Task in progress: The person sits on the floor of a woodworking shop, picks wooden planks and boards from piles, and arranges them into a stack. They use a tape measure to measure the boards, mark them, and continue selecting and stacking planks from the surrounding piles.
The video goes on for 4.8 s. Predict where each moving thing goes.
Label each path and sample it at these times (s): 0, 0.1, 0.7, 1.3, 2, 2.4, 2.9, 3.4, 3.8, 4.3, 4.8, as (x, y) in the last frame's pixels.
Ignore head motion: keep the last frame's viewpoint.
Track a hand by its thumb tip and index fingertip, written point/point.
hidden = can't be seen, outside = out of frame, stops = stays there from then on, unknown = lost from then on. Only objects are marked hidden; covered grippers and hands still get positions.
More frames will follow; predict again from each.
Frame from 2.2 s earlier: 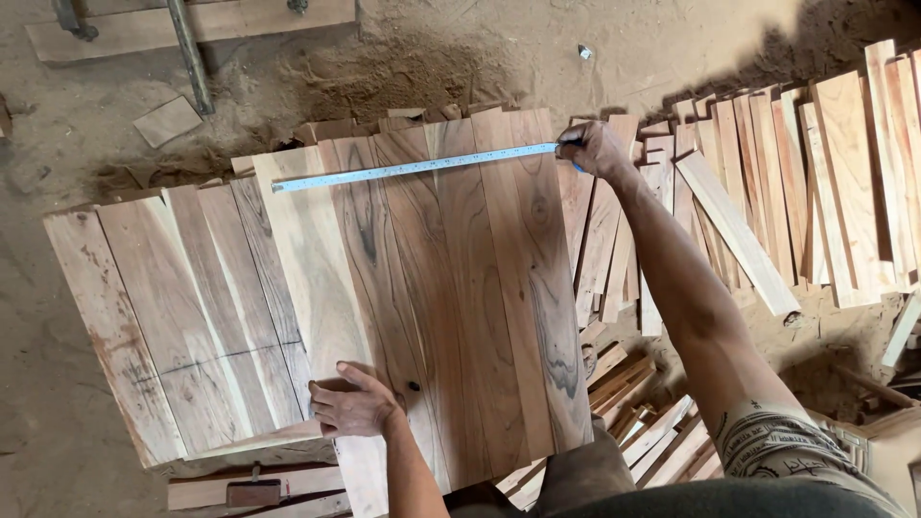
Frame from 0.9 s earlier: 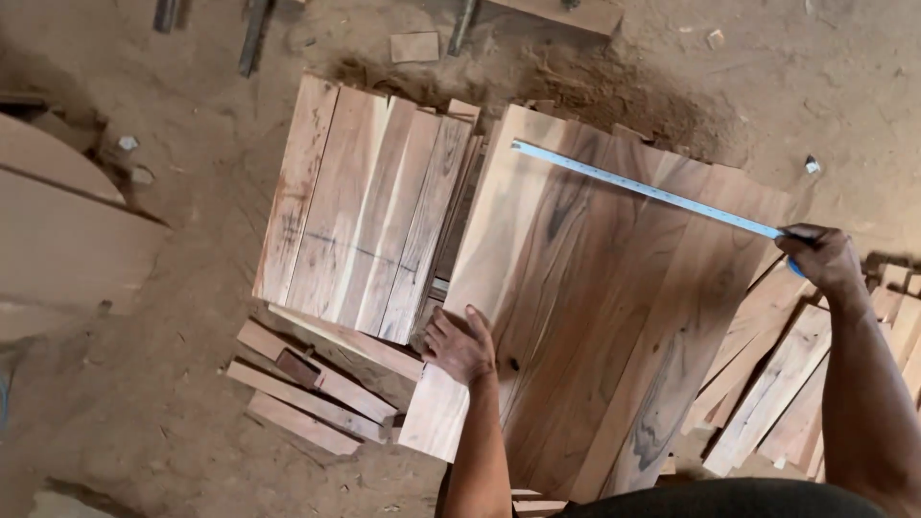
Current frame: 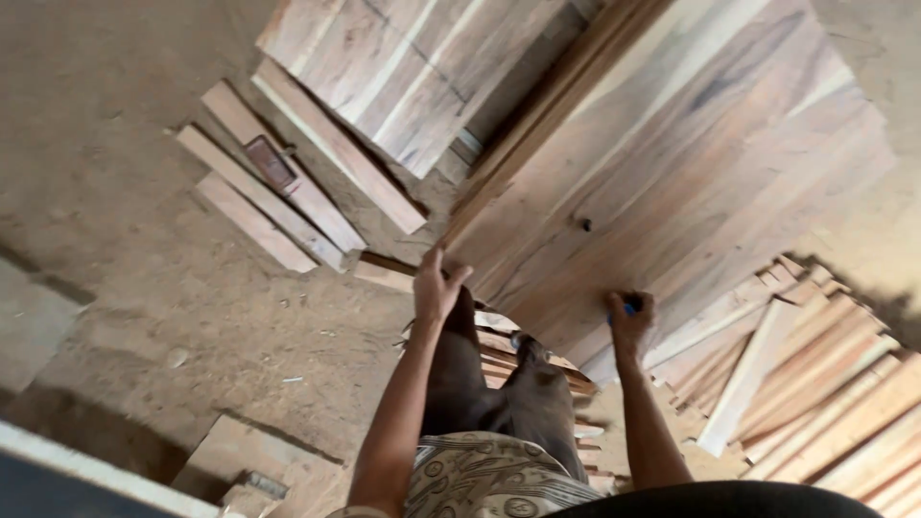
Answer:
blue tape measure: (629, 305) (630, 310) (608, 305) (592, 303) (601, 295) (556, 292) (547, 308) (568, 323) stops
reddish plank with looping grain: (671, 231) (671, 231) (671, 231) (671, 231) (671, 231) (671, 231) (680, 230) (689, 229) (696, 228) (678, 209) (668, 218)
panel of side-by-side grained planks: (669, 187) (665, 196) (582, 182) (537, 174) (569, 136) (552, 150) (557, 139) (549, 124) (553, 100) (550, 99) (553, 126)
left hand: (472, 259)/(443, 232) (474, 263)/(447, 236) (504, 271)/(469, 274) (529, 325)/(529, 338) (594, 302)/(617, 296) (544, 296)/(560, 287) (529, 294)/(542, 276) (538, 334)/(538, 316) (538, 317)/(559, 289) (533, 320)/(554, 298) (537, 329)/(565, 314)
right hand: (611, 282)/(629, 281) (611, 288)/(632, 285) (606, 307)/(648, 297) (563, 345)/(553, 337) (594, 346)/(595, 347) (581, 343)/(569, 340) (552, 339)/(555, 331) (582, 351)/(569, 344) (583, 342)/(572, 341) (570, 339)/(556, 335) (574, 342)/(555, 334)

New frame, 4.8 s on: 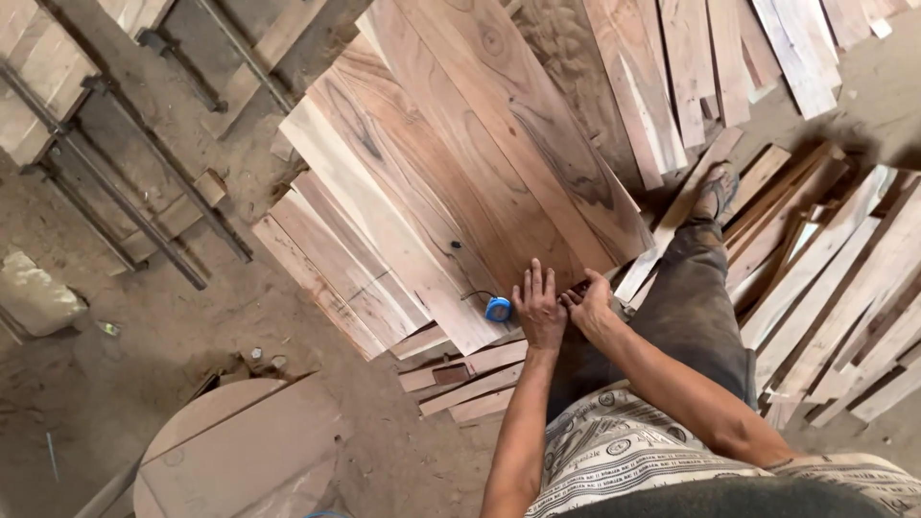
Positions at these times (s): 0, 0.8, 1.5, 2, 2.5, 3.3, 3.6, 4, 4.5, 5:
reddish plank with looping grain: (475, 158) (472, 134) (471, 136) (443, 132) (450, 52) (761, 20) (724, 43) (720, 72) (722, 66) (705, 68)
tan plank with pale edge: outside outside outside outside outside outside outside outside (793, 14) (802, 17)
panel of side-by-side grained planks: (460, 165) (453, 151) (456, 147) (491, 138) stops
left hand: (555, 293)/(548, 264) (557, 292)/(538, 267) (563, 278)/(538, 254) (515, 254)/(511, 240) (549, 195)/(545, 196) (791, 39)/(757, 45) (757, 60)/(725, 64) (749, 81)/(724, 82) (754, 75)/(732, 74) (749, 79)/(715, 79)
right hand: (589, 257)/(579, 269) (587, 257)/(590, 263) (576, 244)/(574, 253) (534, 247)/(531, 258) (608, 266)/(600, 268) outside outside (882, 86)/(864, 99) (836, 116)/(817, 129) (834, 109)/(820, 120)

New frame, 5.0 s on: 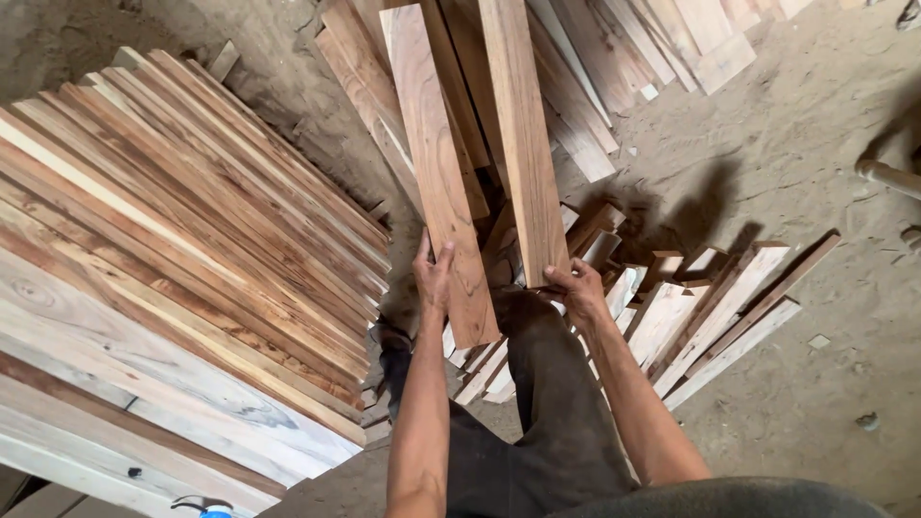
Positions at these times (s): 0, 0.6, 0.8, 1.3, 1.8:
reddish plank with looping grain: (439, 176) (347, 97) stops
tan plank with pale edge: (522, 129) (470, 135) (453, 173) (384, 206) (338, 201)
brown plank with dark knots: hidden hidden (571, 95) (520, 149) (529, 215)
left hand: (453, 231)/(433, 211) (462, 234)/(458, 225) (456, 289)/(452, 280) (381, 309)/(368, 304) (302, 277)/(283, 249)
right hand: (543, 260)/(546, 252) (499, 268)/(494, 266) (578, 161)/(598, 147) (561, 226)/(561, 233) (546, 330)/(536, 340)

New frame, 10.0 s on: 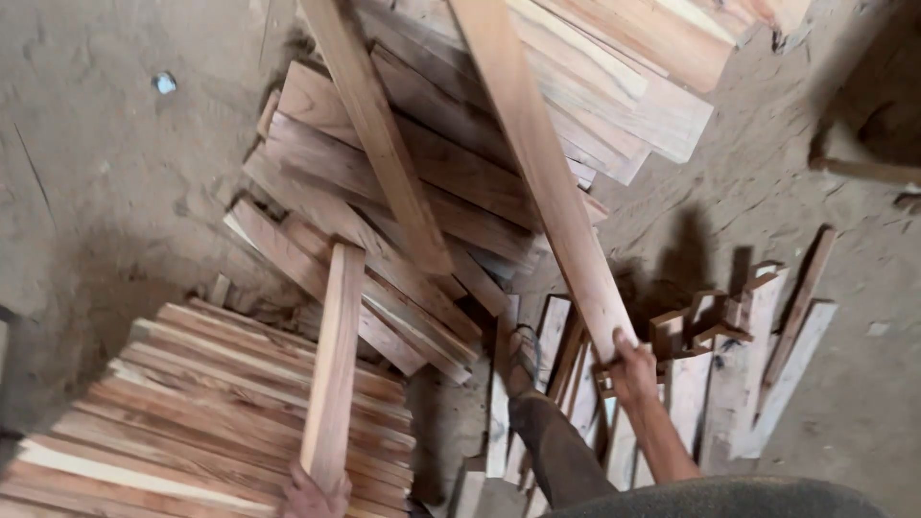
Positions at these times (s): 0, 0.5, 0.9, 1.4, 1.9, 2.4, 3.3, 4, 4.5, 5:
tan plank with pale edge: (332, 367) (330, 375) (326, 389) (311, 422) stops
smooth light brown plank: (540, 165) (557, 241) (511, 418) outside outside outside outside outside outside outside
left hand: (352, 473)/(291, 451) (353, 461)/(293, 446) (350, 452)/(288, 433) outside/(456, 486) outside outside outside outside outside outside
right hand: (617, 324)/(607, 320) (603, 358)/(599, 330) outside/(577, 488) outside outside outside outside outside outside outside

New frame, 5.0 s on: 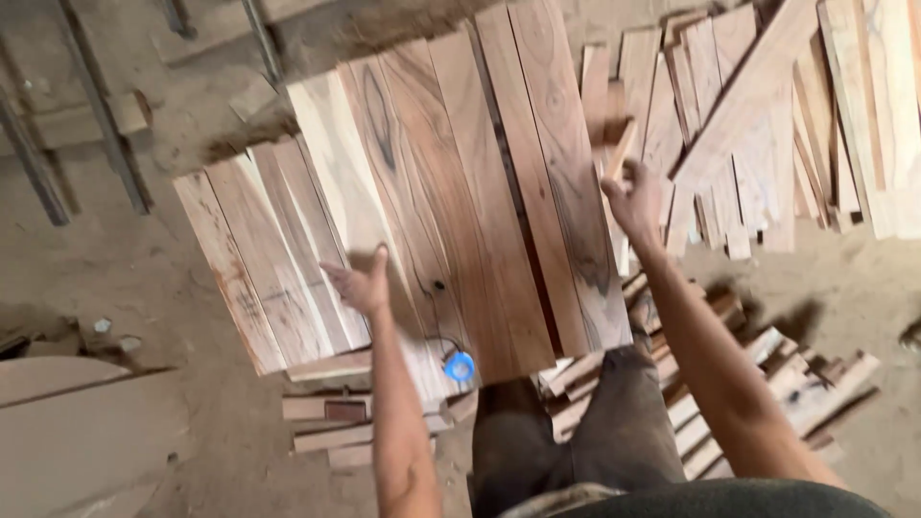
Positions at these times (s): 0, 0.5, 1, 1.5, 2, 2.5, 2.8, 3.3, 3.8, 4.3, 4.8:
blue tape measure: (459, 367) (459, 367) (457, 367) (526, 407) (632, 341) (635, 345) (632, 345) (630, 346) (632, 346) (623, 339) (563, 85)
panel of side-by-side grained planks: (460, 201) (458, 208) (473, 267) (473, 267) (473, 267) (473, 267) (473, 267) (473, 267) (473, 267) (473, 267) (429, 227)
left hand: (390, 240)/(313, 262) (391, 243)/(345, 243) (434, 377)/(426, 362) (515, 396)/(508, 385) (390, 382)/(380, 381) (397, 384)/(386, 384) (395, 386)/(387, 386) (395, 389)/(387, 386) (394, 392)/(387, 390) (362, 378)/(373, 378) (368, 285)/(343, 307)
right hand: (598, 168)/(620, 144) (517, 183)/(566, 125) (459, 384)/(434, 360) (522, 417)/(513, 392) (623, 343)/(624, 330) (626, 342)/(624, 337) (624, 345)/(622, 338) (620, 344)/(619, 339) (622, 343)/(622, 342) (617, 337)/(621, 332) (547, 88)/(550, 84)

